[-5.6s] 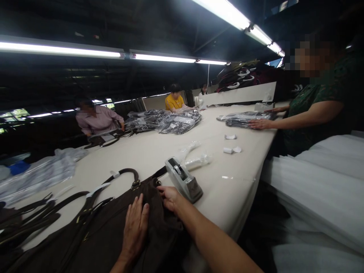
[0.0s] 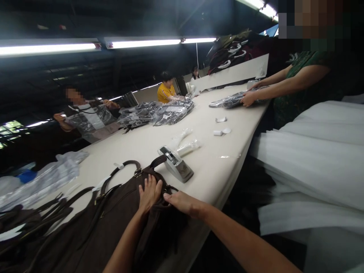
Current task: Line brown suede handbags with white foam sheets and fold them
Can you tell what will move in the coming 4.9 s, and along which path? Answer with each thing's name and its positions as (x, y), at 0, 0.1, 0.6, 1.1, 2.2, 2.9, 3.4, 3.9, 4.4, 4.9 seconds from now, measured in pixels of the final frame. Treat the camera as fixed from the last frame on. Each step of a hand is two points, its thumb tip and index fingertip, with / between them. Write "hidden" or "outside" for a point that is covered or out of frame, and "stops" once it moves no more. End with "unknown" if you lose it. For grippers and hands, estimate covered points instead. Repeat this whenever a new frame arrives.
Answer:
brown suede handbag: (125, 224) (125, 225) (121, 222) (123, 221) (118, 226) (107, 238) (110, 242) (113, 242) (105, 254) (114, 249)
left hand: (158, 183)/(155, 177) (157, 183)/(156, 177) (156, 184)/(155, 176) (155, 185)/(153, 176) (160, 175)/(147, 174) (159, 174)/(144, 174) (161, 175)/(146, 174) (160, 171)/(145, 171) (147, 183)/(142, 176) outside/(50, 271)
right hand: (164, 193)/(161, 205) (167, 195)/(164, 203) (166, 209)/(162, 214) (172, 204)/(170, 192) (155, 215)/(164, 223) (158, 205)/(165, 186) (163, 217)/(167, 221) (162, 229)/(166, 222) (148, 209)/(144, 196) (144, 212)/(151, 191)

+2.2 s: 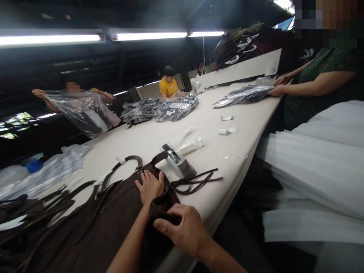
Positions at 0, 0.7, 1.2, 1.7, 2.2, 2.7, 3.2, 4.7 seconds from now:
brown suede handbag: (117, 224) (105, 235) (108, 239) (112, 238) (105, 248) (113, 245) (107, 250) (86, 261)
left hand: (162, 172)/(149, 170) (161, 171)/(145, 170) (163, 172)/(148, 170) (162, 168)/(146, 167) (148, 179)/(143, 171) outside/(51, 261) outside/(56, 257) outside
right hand: (155, 216)/(165, 224) (158, 206)/(166, 185) (164, 218)/(168, 221) (162, 229)/(167, 221) (149, 206)/(144, 193) (144, 209)/(152, 188) (147, 205)/(156, 188) (134, 245)/(125, 233)

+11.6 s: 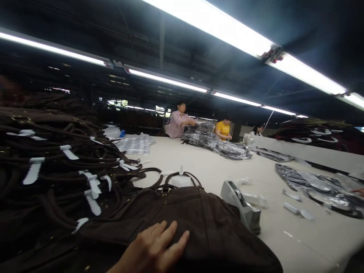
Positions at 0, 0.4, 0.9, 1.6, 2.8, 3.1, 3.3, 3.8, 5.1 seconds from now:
brown suede handbag: (182, 224) (185, 223) (186, 238) (183, 239) (178, 229) stops
white foam strip: hidden outside outside outside hidden hidden hidden (197, 258) (192, 246)
left hand: (169, 244)/(190, 233) (177, 213)/(194, 205) (187, 266)/(204, 247) outside/(208, 264) unknown

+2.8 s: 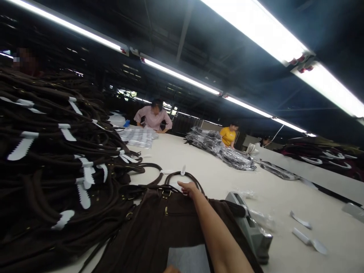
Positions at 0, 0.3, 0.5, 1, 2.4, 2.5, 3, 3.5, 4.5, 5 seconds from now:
brown suede handbag: (173, 231) (173, 231) (173, 231) (173, 231) (173, 231) (173, 231) (172, 242) (170, 254) outside outside
white foam strip: hidden hidden hidden outside (190, 270) (189, 267) (187, 244) (192, 264) outside outside

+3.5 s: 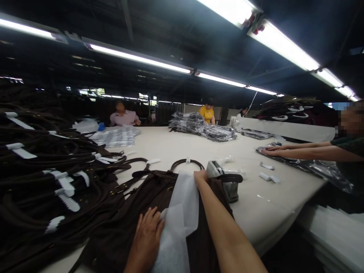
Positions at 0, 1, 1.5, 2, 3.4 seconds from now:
brown suede handbag: (162, 220) (190, 223) stops
white foam strip: (179, 220) (184, 229) (180, 231) (183, 224) (173, 220)
left hand: (162, 221)/(163, 217) (180, 201)/(177, 205) (177, 208)/(175, 212) (180, 196)/(179, 203) (162, 209)/(165, 212)
right hand: (195, 170)/(198, 172) (188, 230)/(186, 225) (187, 252)/(181, 233) (184, 245)/(178, 250) (211, 207)/(206, 196)

